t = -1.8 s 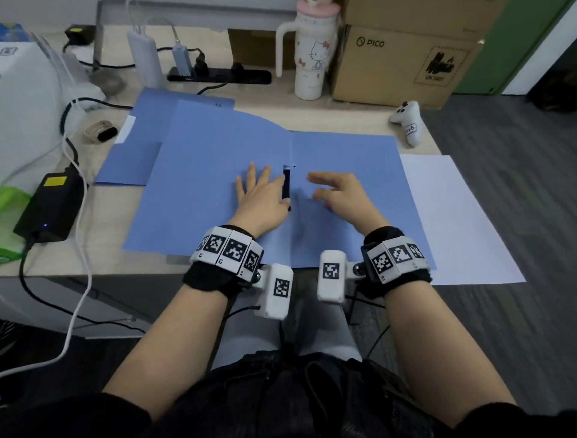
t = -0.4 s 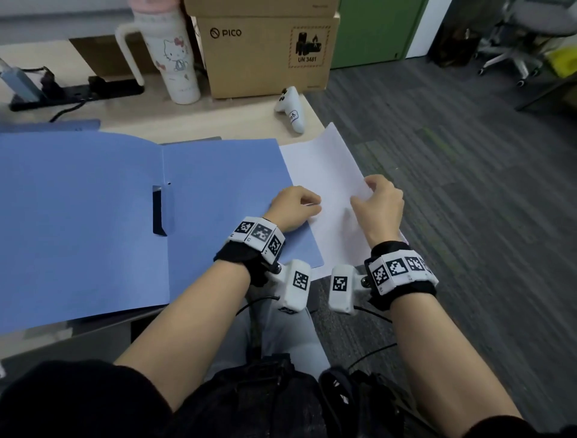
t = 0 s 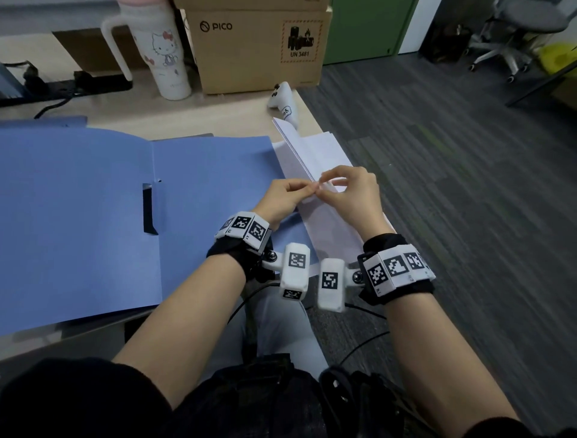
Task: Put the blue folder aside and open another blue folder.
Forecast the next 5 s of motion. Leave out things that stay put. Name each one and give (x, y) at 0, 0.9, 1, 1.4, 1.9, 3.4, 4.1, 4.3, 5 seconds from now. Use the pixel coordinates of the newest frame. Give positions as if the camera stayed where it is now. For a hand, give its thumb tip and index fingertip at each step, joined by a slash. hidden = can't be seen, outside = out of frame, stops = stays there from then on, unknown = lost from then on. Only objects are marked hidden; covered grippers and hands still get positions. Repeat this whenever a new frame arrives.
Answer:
white paper sheets: (320, 194) (319, 192) (318, 189) (321, 194) (319, 192) (277, 79) (256, 95) (261, 99) (230, 193)
left hand: (314, 186)/(320, 187) (314, 189)/(315, 185) (311, 190)/(299, 171) (316, 175)/(320, 177) (320, 180)/(321, 184) (227, 135)/(235, 134) (178, 153)/(183, 150) (164, 166)/(189, 165) (131, 213)/(145, 195)
right hand: (315, 187)/(319, 181) (331, 180)/(328, 176) (336, 176)/(330, 175) (330, 176)/(326, 179) (330, 178)/(325, 180) (347, 148)/(340, 99) (275, 166)/(279, 163) (272, 174)/(276, 175) (244, 208)/(273, 200)

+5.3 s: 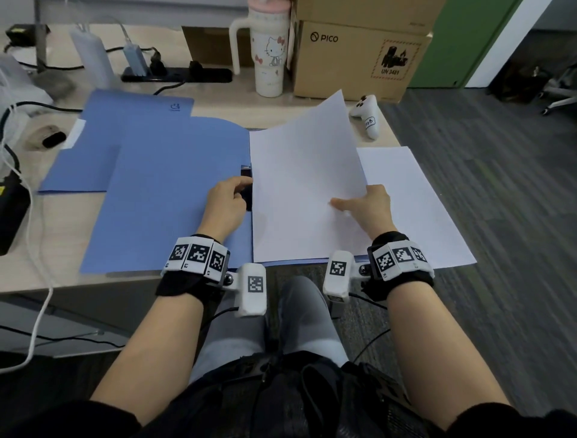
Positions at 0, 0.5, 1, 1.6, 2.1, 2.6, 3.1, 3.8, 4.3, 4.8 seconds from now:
blue folder: (207, 185) (216, 182) (221, 181) (226, 186) (212, 156) (291, 130) (324, 171) (311, 193) (310, 175) (303, 165)
white paper sheets: (307, 187) (306, 192) (310, 188) (321, 192) (321, 192) (321, 192) (321, 192) hidden hidden hidden
white label strip: hidden hidden hidden hidden hidden hidden (229, 159) (229, 159) (229, 159) (209, 128)
left hand: (231, 197)/(250, 181) (237, 208)/(257, 190) (238, 210)/(259, 196) (88, 201)/(93, 225) (83, 161)/(122, 141) (242, 149)/(266, 144) (304, 184)/(307, 177) (274, 201)/(253, 189) (258, 180)/(247, 162) (217, 136)/(219, 121)
right hand: (331, 201)/(346, 201) (326, 203)/(361, 174) (258, 214)/(252, 206) (222, 216)/(241, 210) (220, 190)/(244, 213) (282, 174)/(265, 190) (405, 148)/(375, 163) (370, 208)/(375, 198) (355, 194)/(355, 190) (344, 169)/(348, 156)

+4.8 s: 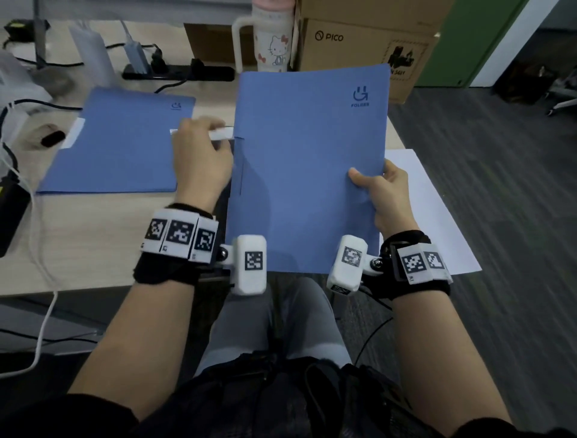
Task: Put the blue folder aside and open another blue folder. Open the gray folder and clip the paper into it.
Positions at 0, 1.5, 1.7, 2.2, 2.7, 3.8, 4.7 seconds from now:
blue folder: (307, 167) (279, 146) (262, 150) (196, 160) (117, 134) (125, 139) (125, 139)
white label strip: (212, 134) (195, 156) (179, 156) (119, 155) (47, 126) (72, 132) (72, 132)
translucent gray folder with metal clips: (214, 202) (214, 202) (214, 202) (214, 202) (214, 202) (214, 202) (236, 194)
left hand: (220, 139)/(222, 123) (191, 131)/(206, 139) (178, 142)/(186, 149) (128, 195)/(139, 176) (56, 161)/(67, 151) (79, 142)/(78, 145) (201, 195)/(193, 191)
right hand: (349, 173)/(353, 161) (323, 160)/(327, 143) (308, 157)/(312, 143) (240, 158)/(250, 146) (165, 135)/(170, 129) (152, 126)/(161, 114) (277, 171)/(282, 159)

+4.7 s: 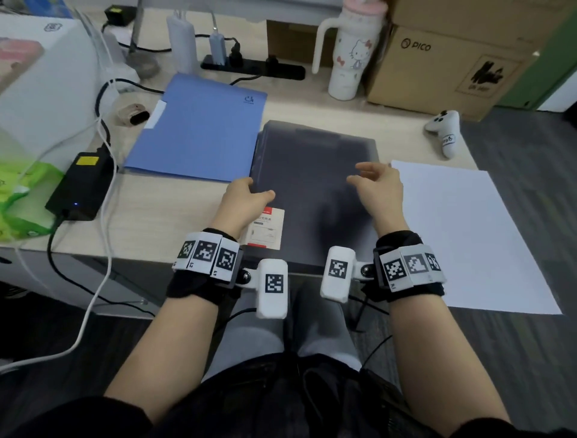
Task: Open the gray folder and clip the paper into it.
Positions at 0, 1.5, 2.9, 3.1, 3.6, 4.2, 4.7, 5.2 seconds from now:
translucent gray folder with metal clips: (314, 194) (378, 209) (290, 189) (282, 195) (304, 203) (312, 206) stops
left hand: (273, 190)/(264, 184) (330, 198)/(313, 185) (162, 129)/(217, 139) (163, 162)/(182, 164) (163, 199)/(176, 185) (175, 190)/(177, 193) (167, 164)/(170, 174) (185, 149)/(195, 156)
right hand: (349, 176)/(354, 165) (453, 232)/(469, 224) (232, 130)/(223, 132) (214, 152)/(208, 152) (256, 180)/(276, 158) (260, 198)/(287, 166) (260, 200)/(287, 166) (263, 196)/(287, 165)

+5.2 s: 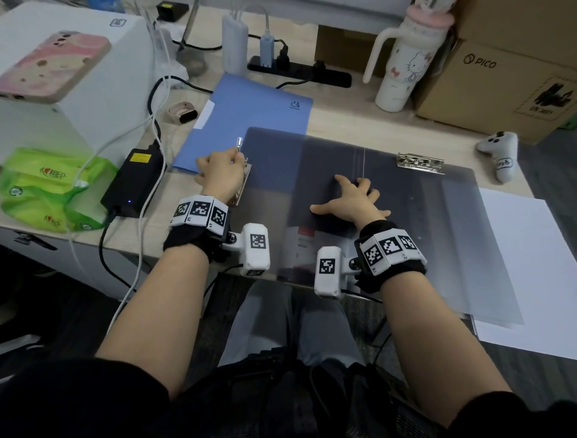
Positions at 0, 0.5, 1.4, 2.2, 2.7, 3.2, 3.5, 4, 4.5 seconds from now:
translucent gray folder with metal clips: (361, 221) (361, 218) (330, 229) (330, 231) (321, 229) (329, 220) (319, 208) stops
left hand: (237, 155)/(243, 161) (316, 142)/(312, 141) (400, 155)/(401, 158) (439, 142)/(446, 143) (452, 154)/(446, 159) (455, 175)/(457, 170) (484, 225)/(483, 220) (513, 273)/(508, 263) (505, 270)/(507, 266)
right hand: (310, 208)/(335, 177) (364, 178)/(376, 168) (408, 193)/(451, 174) (409, 191)/(450, 173) (410, 192)/(450, 173) (475, 208)/(467, 194) (498, 243)/(486, 231) (576, 292)/outside (574, 299)/outside

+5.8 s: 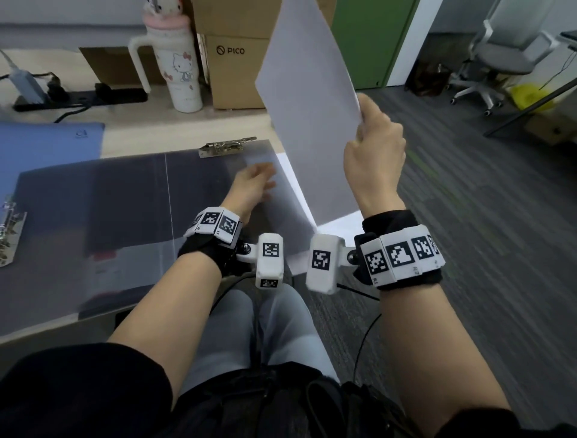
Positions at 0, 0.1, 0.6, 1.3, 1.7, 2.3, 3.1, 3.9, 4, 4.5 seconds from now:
white paper sheets: (311, 113) (294, 105) (262, 117) (237, 193) (234, 209) (233, 206) (234, 206) (241, 212) stops
left hand: (273, 167)/(277, 166) (256, 150)/(263, 154) (183, 148)/(195, 153) (175, 199)/(185, 176) (176, 215)/(185, 193) (170, 208)/(184, 208) (172, 200)/(176, 194) (215, 180)/(200, 159) (215, 180)/(201, 160) (207, 154)/(204, 153)
right hand: (374, 144)/(355, 105) (360, 132)/(341, 84) (282, 161)/(284, 155) (284, 179)/(289, 166) (288, 193)/(288, 179) (287, 190)/(285, 178) (268, 184)/(284, 178) (233, 159)/(251, 151) (231, 158)/(251, 150) (222, 162)/(227, 141)

